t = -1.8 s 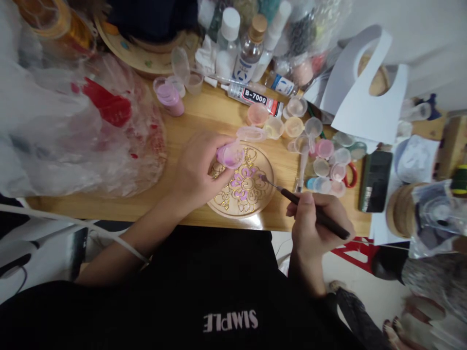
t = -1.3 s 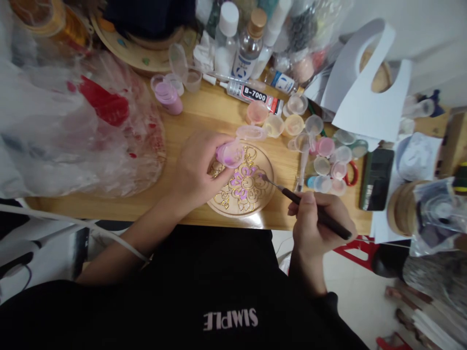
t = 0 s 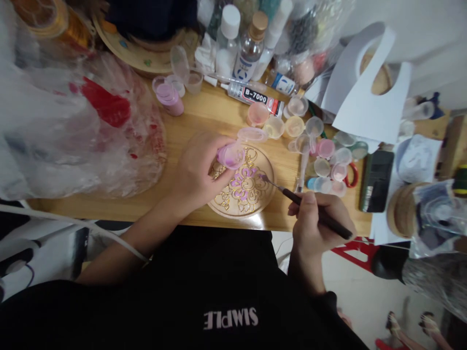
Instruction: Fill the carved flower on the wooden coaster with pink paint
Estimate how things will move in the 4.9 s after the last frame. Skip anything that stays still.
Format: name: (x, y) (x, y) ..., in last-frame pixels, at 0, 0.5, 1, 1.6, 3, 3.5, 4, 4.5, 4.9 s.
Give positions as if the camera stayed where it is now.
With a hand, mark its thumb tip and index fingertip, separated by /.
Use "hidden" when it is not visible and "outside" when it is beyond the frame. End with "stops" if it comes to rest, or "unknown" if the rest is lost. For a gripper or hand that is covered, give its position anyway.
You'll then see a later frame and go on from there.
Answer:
palette knife with dark handle: (308, 206) (310, 209) (305, 208) (305, 209) (319, 208) (291, 203) (283, 192) (289, 183) (312, 194)
left hand: (228, 161)/(234, 147) (229, 161)/(234, 147) (229, 162)/(234, 147) (229, 162)/(234, 146) (229, 163)/(236, 148) (230, 162)/(239, 153) (233, 163)/(246, 155) (233, 164)/(240, 153) (229, 159)/(235, 150)
right hand: (301, 194)/(294, 206) (302, 199)/(296, 212) (300, 196)/(292, 210) (297, 198)/(289, 210) (319, 196)/(311, 208) (287, 191)/(276, 203) (281, 178)/(271, 194) (302, 167)/(289, 185) (321, 184)/(315, 196)

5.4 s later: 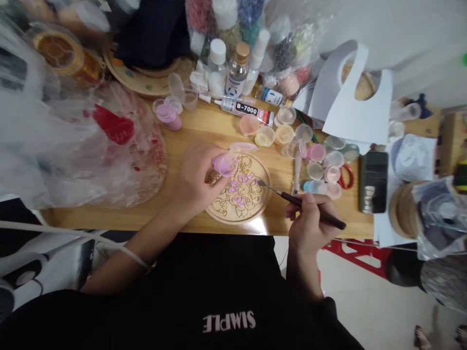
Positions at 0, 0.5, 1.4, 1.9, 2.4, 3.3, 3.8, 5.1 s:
right hand: (303, 194)/(295, 206) (300, 195)/(290, 207) (299, 196)/(288, 208) (297, 197)/(287, 209) (295, 200)/(285, 211) (295, 199)/(286, 211) (296, 199)/(287, 210) (294, 201)/(285, 215)

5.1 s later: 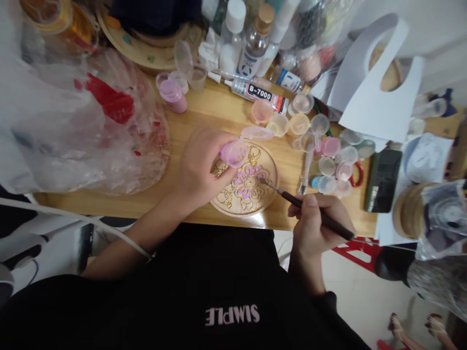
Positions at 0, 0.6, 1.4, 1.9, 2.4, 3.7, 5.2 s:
small clear pot of pink-purple paint: (234, 153) (231, 153) (246, 133) (240, 125) (234, 115) (240, 128) (244, 133)
palette knife with dark handle: (307, 207) (320, 202) (334, 211) (327, 212) (344, 208) (305, 210) (283, 166)
left hand: (233, 159)/(236, 144) (231, 159)/(236, 145) (254, 147)/(246, 122) (251, 141)/(241, 112) (251, 130)/(233, 107) (254, 102)/(243, 124) (260, 113)/(251, 130)
right hand: (305, 197)/(293, 211) (328, 190)/(308, 197) (347, 203)/(321, 205) (334, 201)/(316, 205) (352, 196)/(333, 206) (315, 201)/(300, 208) (275, 160)/(269, 158)

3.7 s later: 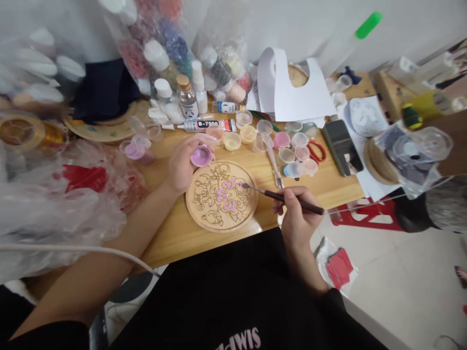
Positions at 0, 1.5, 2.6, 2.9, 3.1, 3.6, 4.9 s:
palette knife with dark handle: (282, 198) (239, 171) (245, 163) (245, 161) (246, 160) (285, 189) (283, 195)
left hand: (201, 134)/(204, 151) (209, 140)/(212, 153) (211, 136)/(211, 154) (206, 133)/(210, 153) (205, 134)/(210, 153) (202, 133)/(207, 152) (205, 130)/(210, 152)
right hand: (285, 187)/(278, 198) (232, 169)/(226, 170) (243, 153)/(242, 162) (248, 150)/(246, 159) (253, 149)/(249, 160) (292, 184)/(288, 190) (284, 192)/(279, 196)

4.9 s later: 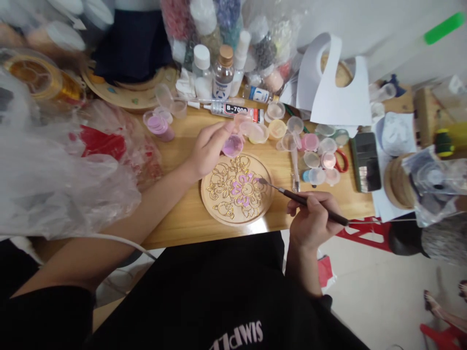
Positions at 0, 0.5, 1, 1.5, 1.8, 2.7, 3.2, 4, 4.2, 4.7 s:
small clear pot of pink-purple paint: (233, 145) (233, 145) (233, 144) (233, 145) (233, 144) (233, 146) (233, 145) (231, 146) (224, 143) (217, 127)
left hand: (236, 116)/(233, 141) (235, 117)/(236, 140) (239, 118)/(235, 141) (240, 117)/(233, 139) (243, 120)/(236, 142) (241, 117)/(235, 141) (236, 119)/(236, 141) (243, 121)/(234, 143) (235, 112)/(230, 142) (244, 147)/(217, 124)
right hand: (306, 198)/(299, 201) (303, 196)/(296, 200) (303, 199)/(297, 201) (303, 199)/(297, 201) (303, 199)/(296, 202) (298, 202)/(291, 205) (303, 203)/(297, 206) (315, 192)/(307, 199) (319, 187)/(305, 194) (319, 192)/(302, 196)

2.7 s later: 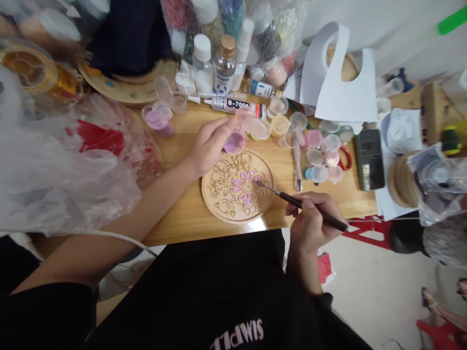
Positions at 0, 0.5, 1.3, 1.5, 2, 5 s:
small clear pot of pink-purple paint: (234, 142) (234, 142) (232, 143) (225, 139) (218, 123) (214, 129)
palette knife with dark handle: (301, 204) (306, 204) (307, 195) (306, 193) (305, 195) hidden
left hand: (243, 112)/(237, 137) (238, 115)/(237, 137) (245, 116)/(235, 139) (237, 106)/(231, 138) (246, 144)/(219, 119) unknown
right hand: (301, 200)/(293, 203) (305, 201)/(299, 204) (318, 190)/(309, 197) (322, 185)/(307, 192) (322, 190)/(304, 194) unknown

